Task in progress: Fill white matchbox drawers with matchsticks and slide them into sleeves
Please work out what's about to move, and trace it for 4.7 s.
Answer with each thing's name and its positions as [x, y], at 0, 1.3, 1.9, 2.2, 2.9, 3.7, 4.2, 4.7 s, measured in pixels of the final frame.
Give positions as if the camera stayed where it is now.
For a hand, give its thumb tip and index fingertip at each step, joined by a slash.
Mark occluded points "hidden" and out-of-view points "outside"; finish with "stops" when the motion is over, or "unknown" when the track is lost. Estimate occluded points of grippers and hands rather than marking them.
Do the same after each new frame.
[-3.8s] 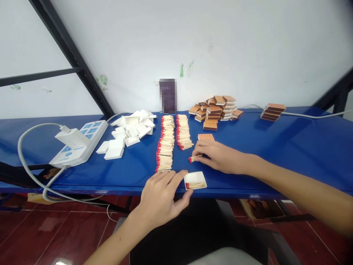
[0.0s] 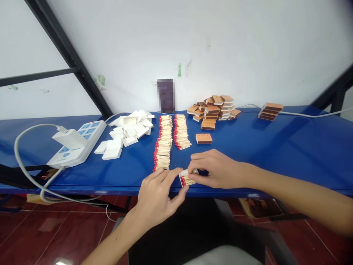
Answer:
right hand: [191, 177]/[192, 179] [191, 178]/[192, 174] [192, 155]/[185, 150] [192, 155]/[185, 150] [193, 154]/[188, 151] [193, 153]/[187, 152] [193, 153]/[192, 155] [192, 155]/[193, 156]

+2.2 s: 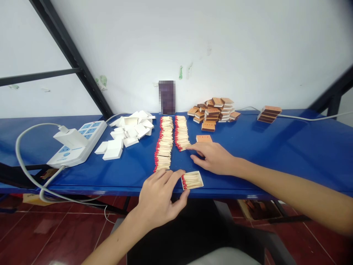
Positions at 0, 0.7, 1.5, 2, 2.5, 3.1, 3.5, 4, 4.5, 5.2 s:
right hand: [193, 156]/[186, 150] [194, 155]/[188, 152] [194, 154]/[187, 153] [194, 154]/[193, 156] [193, 156]/[193, 157] [193, 155]/[193, 157] [195, 153]/[189, 154] [197, 155]/[188, 155] [195, 155]/[184, 151] [195, 154]/[185, 153]

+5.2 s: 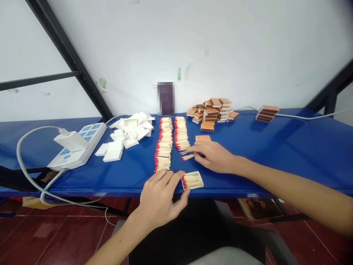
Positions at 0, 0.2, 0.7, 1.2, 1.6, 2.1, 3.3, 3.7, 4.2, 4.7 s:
right hand: [195, 154]/[185, 153] [195, 154]/[186, 155] [194, 156]/[188, 156] [199, 156]/[193, 157] [197, 157]/[193, 159] [192, 161]/[183, 162] [194, 154]/[184, 151] [194, 152]/[185, 151] stops

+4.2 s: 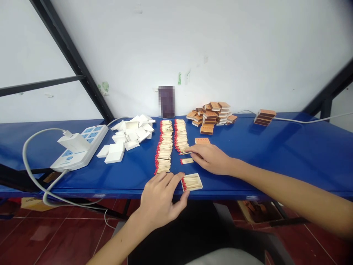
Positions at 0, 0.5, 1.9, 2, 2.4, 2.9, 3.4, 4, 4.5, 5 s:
right hand: [193, 154]/[184, 153] [192, 154]/[184, 153] [196, 153]/[189, 153] [197, 153]/[189, 152] [194, 154]/[189, 155] [194, 154]/[191, 155] [193, 154]/[190, 155] [188, 162]/[183, 156] [188, 162]/[189, 165] [187, 162]/[186, 166]

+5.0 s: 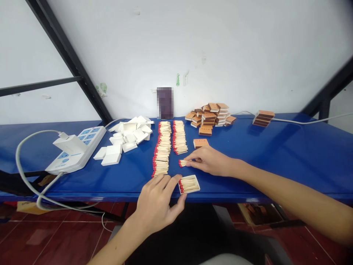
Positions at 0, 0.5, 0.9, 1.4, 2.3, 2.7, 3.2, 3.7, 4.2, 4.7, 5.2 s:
small bunch of red-tipped matchsticks: [185, 163] [187, 165] [187, 163] [189, 163] [189, 164] [189, 163] [190, 161] [190, 158] [190, 162] [188, 182] [187, 185]
right hand: [185, 164]/[184, 168] [187, 165]/[186, 166] [189, 163]/[189, 165] [190, 163]/[187, 164] [195, 163]/[193, 166] [196, 163]/[193, 166] [191, 163]/[193, 166] [191, 160]/[193, 163] [194, 164]/[196, 166] [191, 185]/[197, 189] [189, 188]/[197, 192]

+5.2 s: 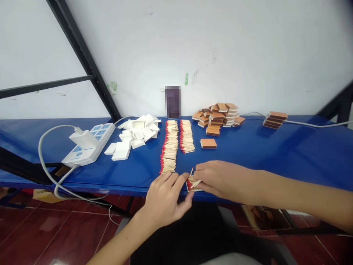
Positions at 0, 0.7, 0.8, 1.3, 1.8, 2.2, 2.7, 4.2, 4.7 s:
right hand: [196, 186]/[205, 191] [198, 186]/[207, 193] [201, 188]/[210, 195] [205, 186]/[201, 193] [195, 174]/[192, 177] [194, 166]/[196, 172] [197, 179]/[192, 184] [200, 154]/[193, 153] [199, 155]/[191, 153]

